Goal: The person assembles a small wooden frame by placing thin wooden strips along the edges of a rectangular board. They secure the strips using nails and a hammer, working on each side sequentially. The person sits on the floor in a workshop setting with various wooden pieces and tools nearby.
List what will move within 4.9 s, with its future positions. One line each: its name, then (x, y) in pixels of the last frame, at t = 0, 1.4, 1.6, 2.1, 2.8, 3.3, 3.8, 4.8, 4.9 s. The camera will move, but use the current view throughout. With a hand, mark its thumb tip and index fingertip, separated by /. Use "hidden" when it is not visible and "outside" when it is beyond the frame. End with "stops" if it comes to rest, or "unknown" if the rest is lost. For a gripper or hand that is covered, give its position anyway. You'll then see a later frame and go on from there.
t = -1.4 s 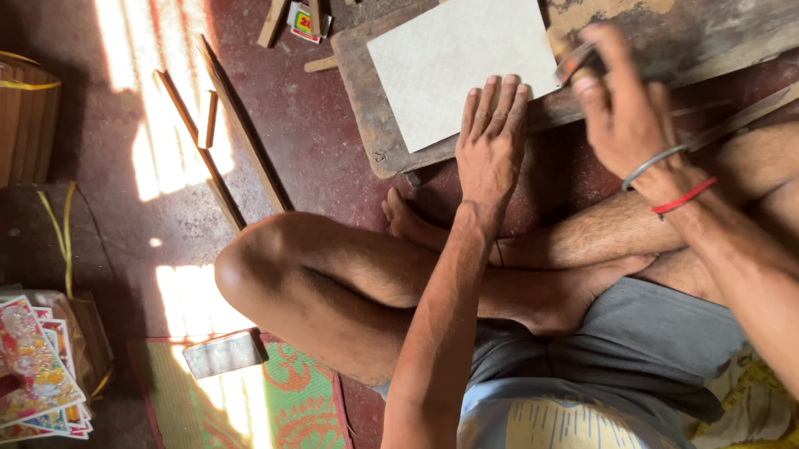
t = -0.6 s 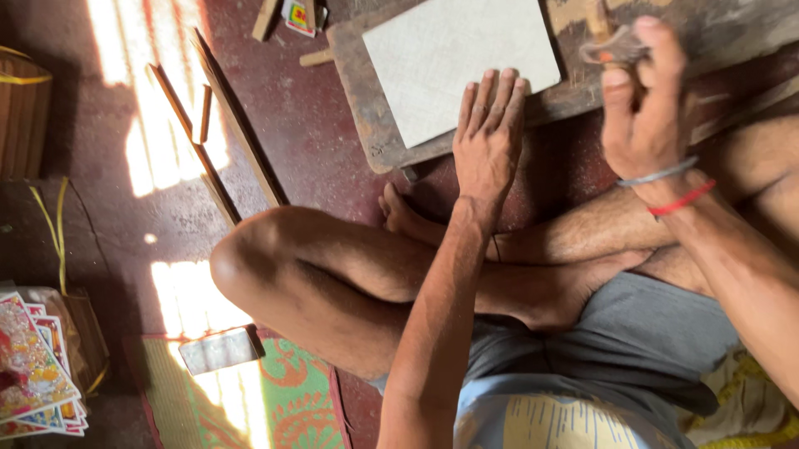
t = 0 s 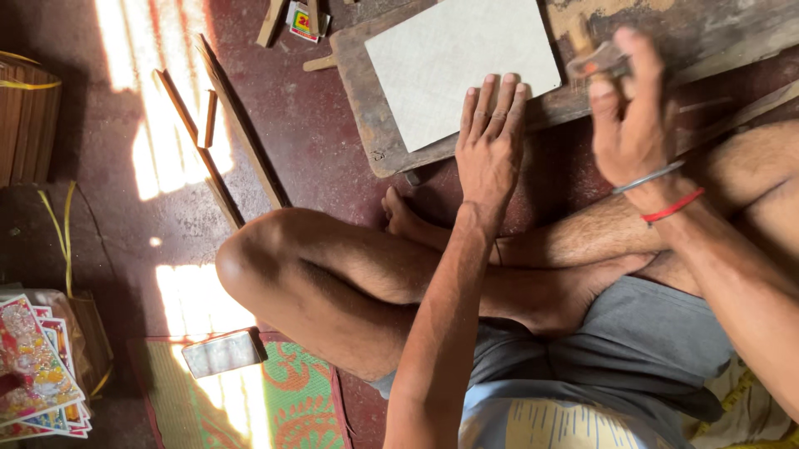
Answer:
wooden-handled hammer with blue tape: (602, 72) (679, 33) stops
left hand: (512, 120)/(523, 79) (372, 131)/(365, 119) (374, 128)/(370, 118) (377, 124)/(374, 117) (395, 131)/(393, 122) (408, 131)/(407, 123) (417, 127)/(418, 118) stops
right hand: (597, 78)/(608, 44) outside outside outside outside outside (567, 89)/(566, 77) (462, 96)/(462, 89) (462, 98)/(463, 91)

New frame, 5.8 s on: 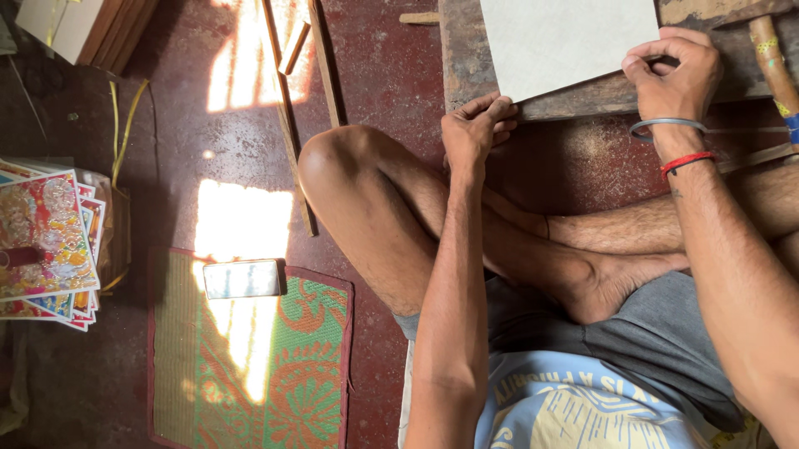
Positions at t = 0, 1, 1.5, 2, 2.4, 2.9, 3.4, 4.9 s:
left hand: (501, 101)/(500, 94) (500, 91)/(497, 90) (505, 82)/(504, 83) (494, 87)/(491, 73) (521, 84)/(513, 73) (521, 81)/(515, 77) stops
right hand: (629, 67)/(633, 58) (617, 46)/(612, 42) (528, 71)/(529, 69) (529, 73)/(528, 69) (528, 78)/(530, 67) (529, 74)/(527, 65) (531, 74)/(528, 64) (543, 64)/(540, 55)

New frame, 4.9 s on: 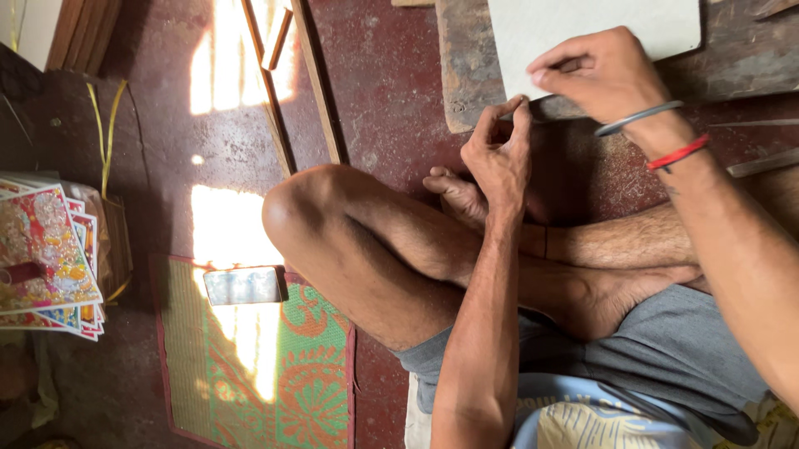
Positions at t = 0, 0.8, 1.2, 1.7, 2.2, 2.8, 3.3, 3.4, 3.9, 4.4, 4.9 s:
wooden-handled hammer with blue tape: (779, 9) (779, 9) outside outside (555, 96) (556, 90) (531, 104) (538, 98) (536, 96) (600, 105) (582, 110)
left hand: (520, 105)/(515, 97) (514, 110)/(511, 104) (515, 108)/(513, 102) (520, 109)/(518, 103) (514, 109)/(510, 103) (514, 109)/(510, 101) (514, 108)/(512, 99) (514, 108)/(511, 99) (515, 108)/(512, 101) (508, 110)/(507, 94) (518, 75)/(508, 73)
right hand: (548, 77)/(544, 65) (642, 65)/(662, 29) (749, 48)/(779, 11) (796, 36)/outside (549, 97)/(566, 43) (552, 105)/(553, 64) (541, 103)/(538, 67) (540, 103)/(540, 67) (543, 98)/(543, 60) (598, 109)/(628, 51) (576, 113)/(598, 55)

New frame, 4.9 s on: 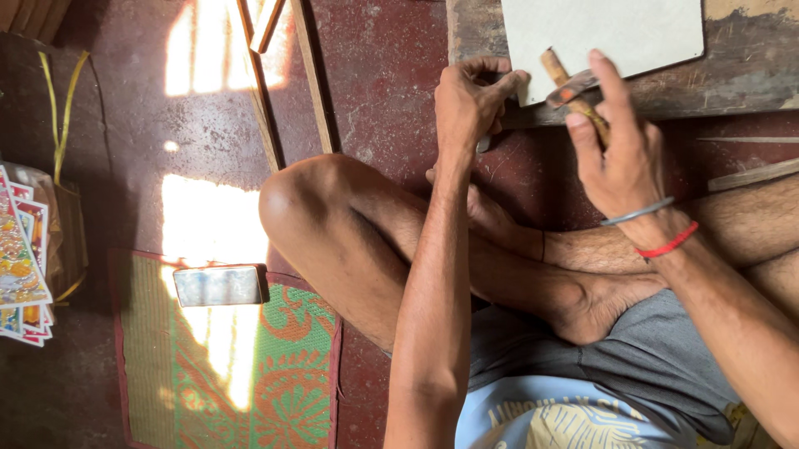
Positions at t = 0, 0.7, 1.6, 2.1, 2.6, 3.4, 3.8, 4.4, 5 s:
wooden-handled hammer with blue tape: (587, 112) (559, 101) (582, 102) (580, 111) (550, 117) (558, 103) outside outside outside
left hand: (519, 73)/(508, 71) (512, 75)/(503, 81) (514, 77)/(505, 84) (515, 78)/(506, 85) (514, 78)/(503, 85) (509, 79)/(501, 83) (512, 72)/(502, 83) (494, 87)/(480, 88) (477, 96)/(462, 101)
right hand: (577, 115)/(604, 58) (563, 102)/(575, 56) (580, 101)/(588, 67) (555, 114)/(564, 75) (550, 111)/(553, 70) (558, 113)/(577, 61) (798, 28)/outside outside outside

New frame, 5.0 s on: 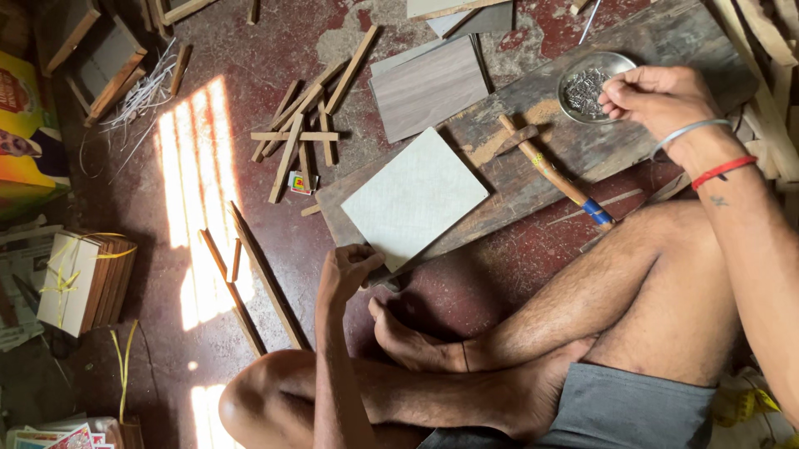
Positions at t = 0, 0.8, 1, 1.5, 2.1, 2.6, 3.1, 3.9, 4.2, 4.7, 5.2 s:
wooden-handled hammer with blue tape: (547, 168) (547, 168) (547, 168) (547, 168) (554, 183) (560, 179) (479, 221) (456, 233) (453, 236) (466, 221) (462, 216)
small metal nail: hidden (487, 251) (485, 289) (483, 286) (451, 228) (453, 226) (453, 228) (456, 224) (458, 225) (454, 230) (448, 229)
left hand: (381, 254)/(377, 258) (480, 267)/(475, 252) (478, 302)/(478, 284) (474, 294)/(469, 291) (447, 233)/(442, 228) (449, 232)/(445, 227) (448, 233)/(446, 229) (451, 231)/(447, 228) (452, 232)/(448, 227) (452, 234)/(447, 228) (449, 236)/(442, 230)
right hand: (614, 92)/(608, 90) (504, 258)/(501, 229) (494, 292)/(496, 264) (493, 297)/(488, 270) (559, 206)/(565, 180) (565, 193)/(573, 177) (501, 224)/(496, 199) (479, 238)/(463, 220) (478, 239)/(462, 221) (459, 225)/(470, 216) (453, 223)/(464, 209)

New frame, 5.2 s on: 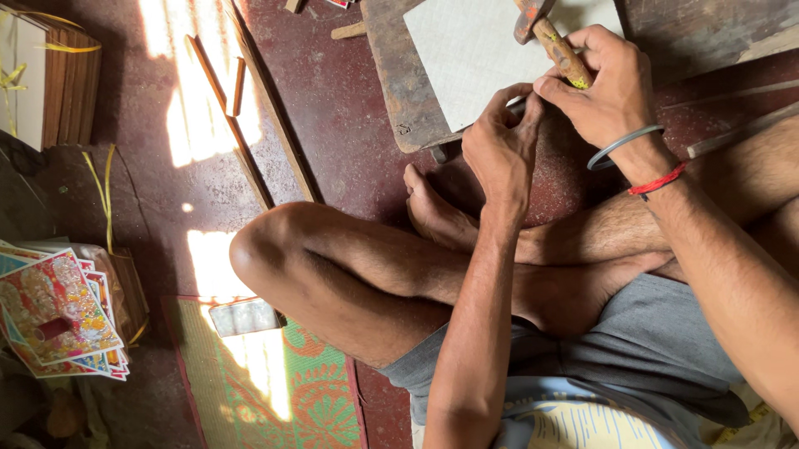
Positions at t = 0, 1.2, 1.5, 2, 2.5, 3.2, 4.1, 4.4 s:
wooden-handled hammer with blue tape: (572, 67) (575, 58) (576, 58) (573, 69) (586, 42) (574, 84) (579, 86) (578, 78)
right hand: (541, 81)/(562, 62) (542, 78)/(554, 49) (543, 71)/(553, 49) (571, 27)/(565, 41) (586, 54)/(598, 0) (579, 93)/(593, 36) (585, 92)/(605, 35) (584, 94)/(600, 42)

